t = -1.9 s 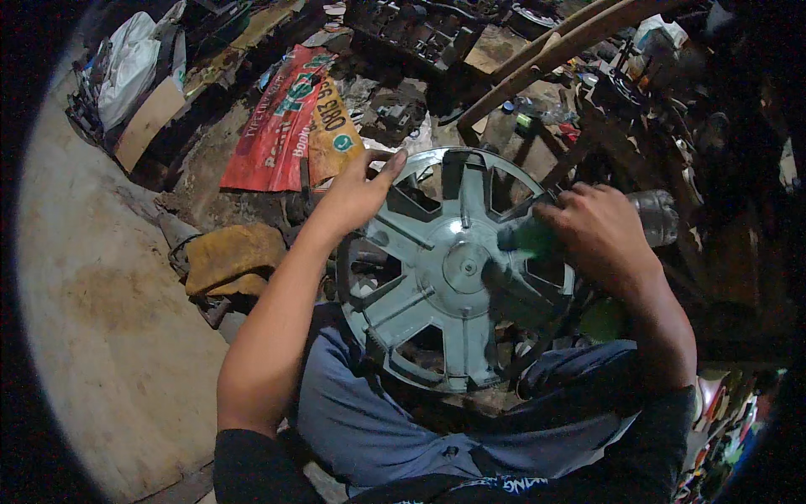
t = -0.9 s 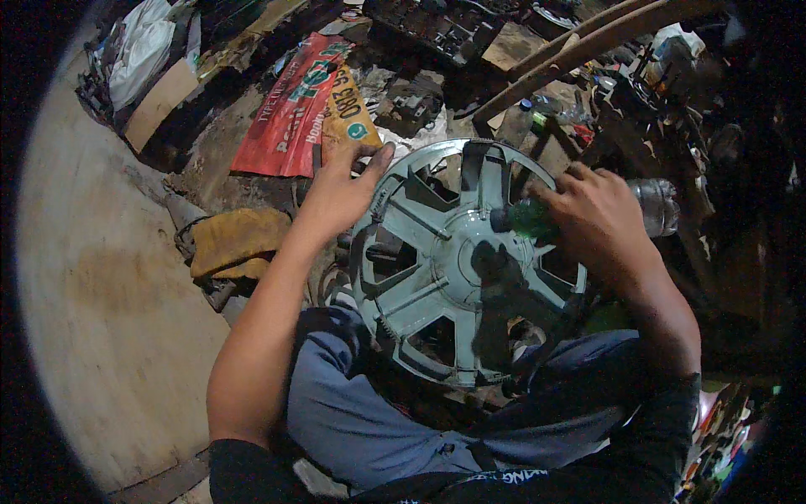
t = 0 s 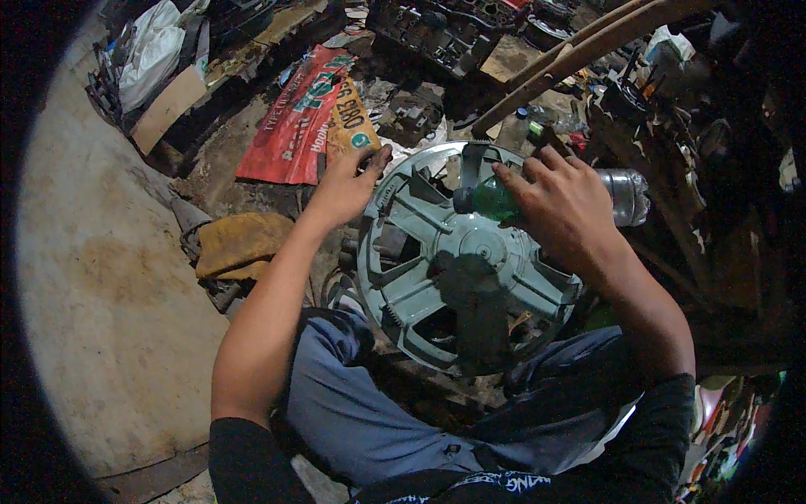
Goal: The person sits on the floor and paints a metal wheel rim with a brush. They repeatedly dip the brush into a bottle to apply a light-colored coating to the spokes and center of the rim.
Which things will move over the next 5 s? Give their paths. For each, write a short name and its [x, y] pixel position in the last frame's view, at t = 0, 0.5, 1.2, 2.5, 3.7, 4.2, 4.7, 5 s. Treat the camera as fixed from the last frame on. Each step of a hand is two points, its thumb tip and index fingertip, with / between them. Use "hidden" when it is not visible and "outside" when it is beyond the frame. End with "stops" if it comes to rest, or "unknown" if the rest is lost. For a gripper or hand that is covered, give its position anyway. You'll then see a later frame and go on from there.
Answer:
clear plastic bottle with green liquid: [554, 199] [554, 199] [551, 198] [537, 189] [622, 231] [646, 249] [645, 268] [644, 264]
left hand: [385, 151]/[375, 151] [385, 151]/[372, 153] [377, 153]/[370, 163] [363, 169]/[360, 166] [376, 169]/[372, 166] [378, 167]/[370, 161] [374, 165]/[370, 161] [375, 163]/[377, 161]
right hand: [522, 198]/[508, 169] [521, 194]/[511, 164] [517, 196]/[511, 158] [505, 181]/[497, 150] [593, 221]/[597, 213] [621, 238]/[619, 235] [623, 258]/[621, 256] [620, 255]/[618, 251]

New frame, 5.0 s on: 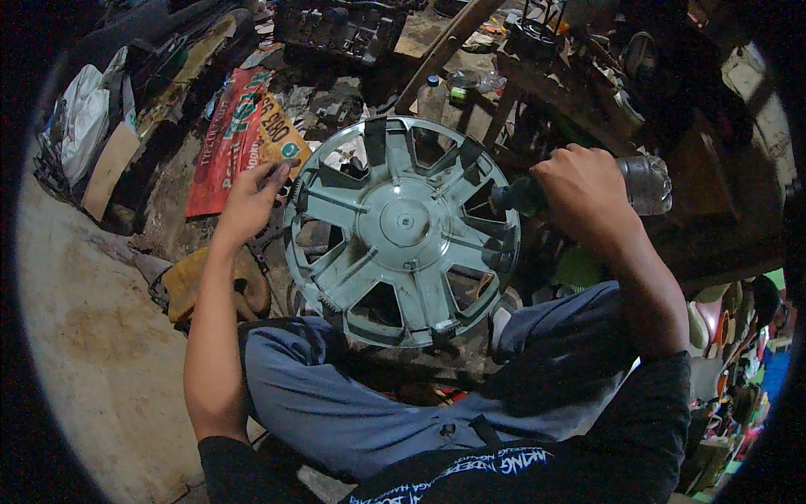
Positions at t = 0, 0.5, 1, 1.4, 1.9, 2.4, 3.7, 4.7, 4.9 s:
clear plastic bottle with green liquid: [584, 192] [571, 170] [554, 233] [520, 256] [522, 259] [511, 245] [457, 313] [452, 310] [459, 307]
wooden-handled paintbrush: hidden hidden [494, 285] [494, 285] [482, 284] [454, 319] [383, 337] [372, 344] [381, 338]
left hand: [288, 167]/[293, 165] [273, 158]/[271, 148] [443, 331]/[454, 303] [463, 338]/[457, 321] [475, 303]/[459, 283] [442, 317]/[432, 304] [392, 324]/[387, 322] [377, 331]/[378, 324] [393, 325]/[393, 318]
right hand: [555, 189]/[552, 185] [556, 180]/[550, 137] [541, 232]/[561, 211] [513, 253]/[531, 240] [517, 259]/[530, 244] [509, 250]/[518, 219] [452, 329]/[444, 300] [449, 320]/[450, 297] [455, 317]/[453, 288]

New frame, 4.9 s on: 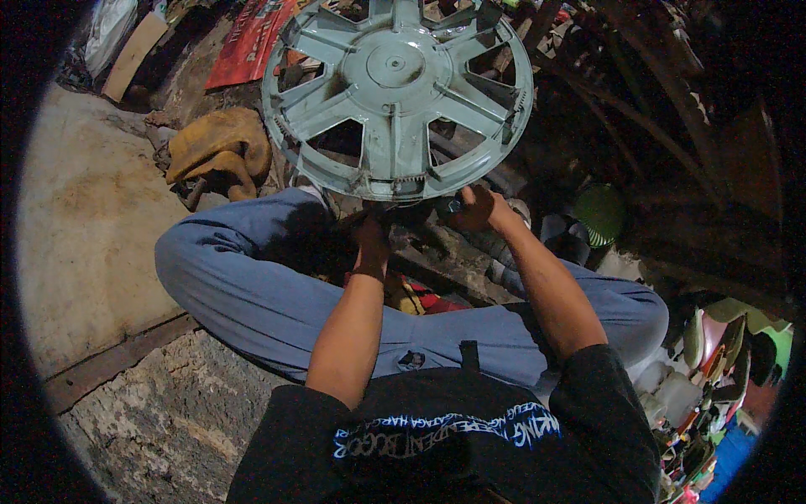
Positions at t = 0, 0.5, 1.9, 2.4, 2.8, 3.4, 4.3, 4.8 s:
clear plastic bottle with green liquid: [460, 207] [456, 204] [459, 205] [461, 204] [529, 154] [541, 158] hidden hidden
left hand: [385, 209]/[388, 203] [375, 199]/[386, 193] [365, 197]/[378, 191] [374, 202]/[383, 197] [363, 199]/[370, 196] [383, 201]/[385, 201] [412, 210]/[411, 205] [352, 200]/[354, 198]
right hand: [453, 216]/[459, 186] [450, 216]/[458, 184] [444, 211]/[445, 189] [451, 222]/[458, 185] [509, 151]/[532, 137] [529, 148]/[546, 142] [432, 204]/[430, 200] [428, 192]/[427, 172]

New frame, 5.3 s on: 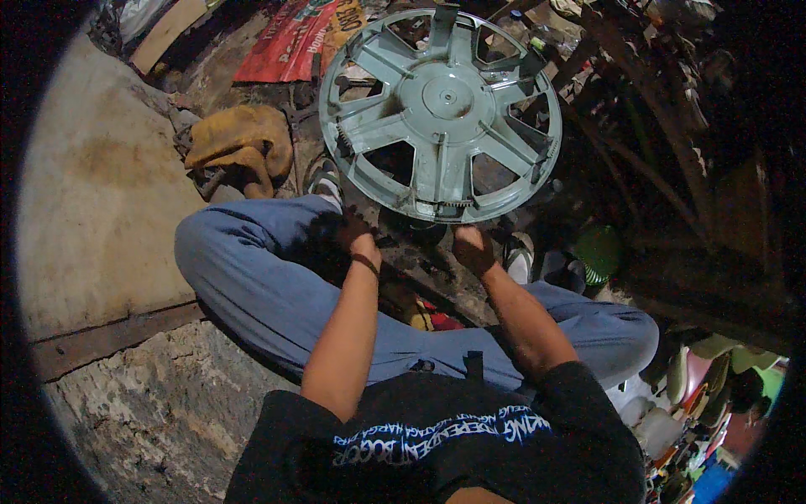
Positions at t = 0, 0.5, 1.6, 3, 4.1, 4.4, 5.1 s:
pale grey-green spoked wheel cover: [445, 107] [445, 107] [438, 119] [427, 105] [420, 107] [417, 101] [424, 84]
wooden-handled paintbrush: hidden hidden [547, 258] [489, 262] [517, 251] [553, 213] [516, 236]
left hand: [348, 210]/[358, 206] [266, 72]/[265, 79] [349, 64]/[335, 68] [327, 70]/[310, 75] [315, 70]/[309, 75] [313, 73]/[306, 79] [325, 85]/[317, 89]
right hand: [454, 230]/[451, 215] [471, 240]/[471, 226] [571, 294]/[588, 288] [495, 274]/[501, 260] [513, 256]/[507, 238] [539, 216]/[541, 198] [498, 235]/[498, 217]

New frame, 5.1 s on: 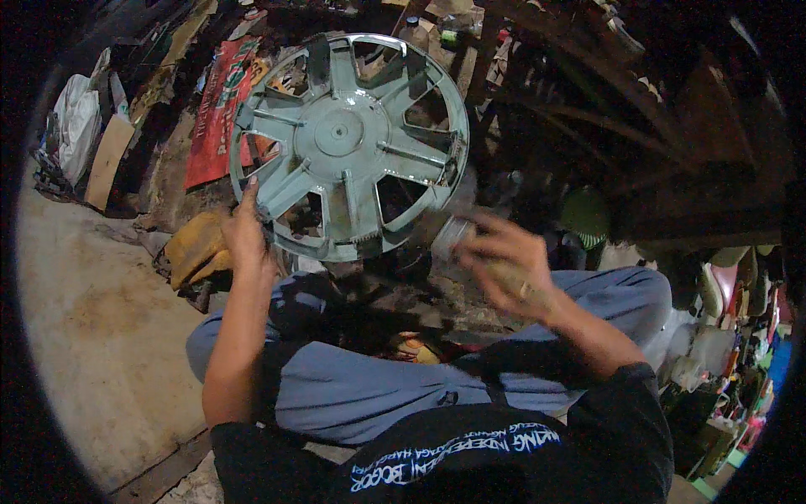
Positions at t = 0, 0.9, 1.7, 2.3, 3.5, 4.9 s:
pale grey-green spoked wheel cover: [345, 140] [336, 133] [316, 110] [321, 115] [334, 131] [344, 141]
wooden-handled paintbrush: [485, 260] [501, 218] [501, 182] [496, 186] [418, 173] [416, 157]
left hand: [256, 180]/[253, 183] [246, 180]/[230, 192] [224, 156]/[189, 164] [223, 153]/[200, 162] [242, 159]/[231, 167] [241, 177]/[235, 185]
right hand: [467, 265]/[460, 250] [493, 209]/[490, 198] [486, 189]/[484, 180] [481, 178]/[483, 163] [404, 199]/[380, 172] [411, 171]/[414, 162]

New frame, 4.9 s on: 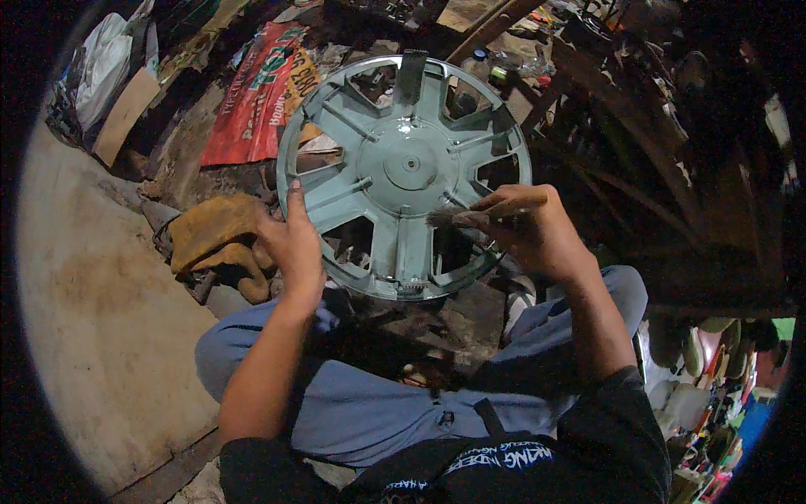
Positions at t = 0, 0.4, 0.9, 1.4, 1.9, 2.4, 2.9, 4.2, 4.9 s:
pale grey-green spoked wheel cover: [407, 171] [408, 167] [399, 172] [395, 165] [399, 174] [399, 181] [399, 181] [406, 189] [416, 173]
wooden-handled paintbrush: [489, 213] [487, 202] [509, 229] [515, 206] [491, 186] [488, 182] [482, 158] [419, 146] [422, 252]
left hand: [291, 184]/[278, 188] [291, 184]/[285, 186] [280, 185]/[268, 190] [277, 174]/[253, 176] [279, 170]/[273, 167] [283, 175]/[274, 173] [284, 180]/[282, 179] [296, 176]/[291, 177] [305, 167]/[303, 167]
right hand: [482, 225]/[485, 217] [480, 211]/[486, 202] [494, 248]/[498, 240] [502, 218]/[504, 215] [489, 214]/[486, 194] [467, 209]/[461, 188] [467, 163]/[462, 153] [424, 167]/[400, 143] [439, 268]/[382, 251]

